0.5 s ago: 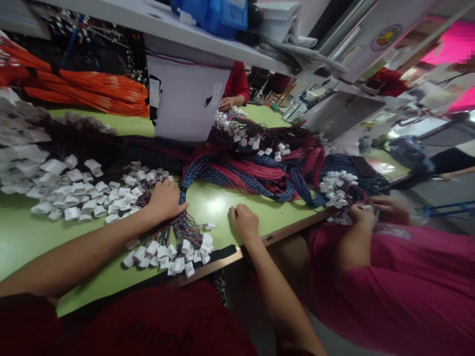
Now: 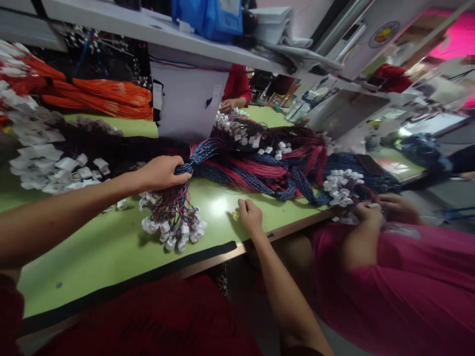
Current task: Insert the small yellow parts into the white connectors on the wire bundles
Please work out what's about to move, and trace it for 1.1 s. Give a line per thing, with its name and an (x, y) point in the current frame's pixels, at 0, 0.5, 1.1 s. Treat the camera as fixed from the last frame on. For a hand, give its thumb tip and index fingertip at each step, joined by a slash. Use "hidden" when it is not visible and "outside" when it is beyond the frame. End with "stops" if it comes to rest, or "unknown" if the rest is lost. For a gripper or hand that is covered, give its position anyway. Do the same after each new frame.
blue and red wire bundle with white connectors: (184, 169) (196, 172) (212, 169)
left hand: (190, 175)/(181, 173) (188, 181)/(184, 173) (182, 152)/(186, 148)

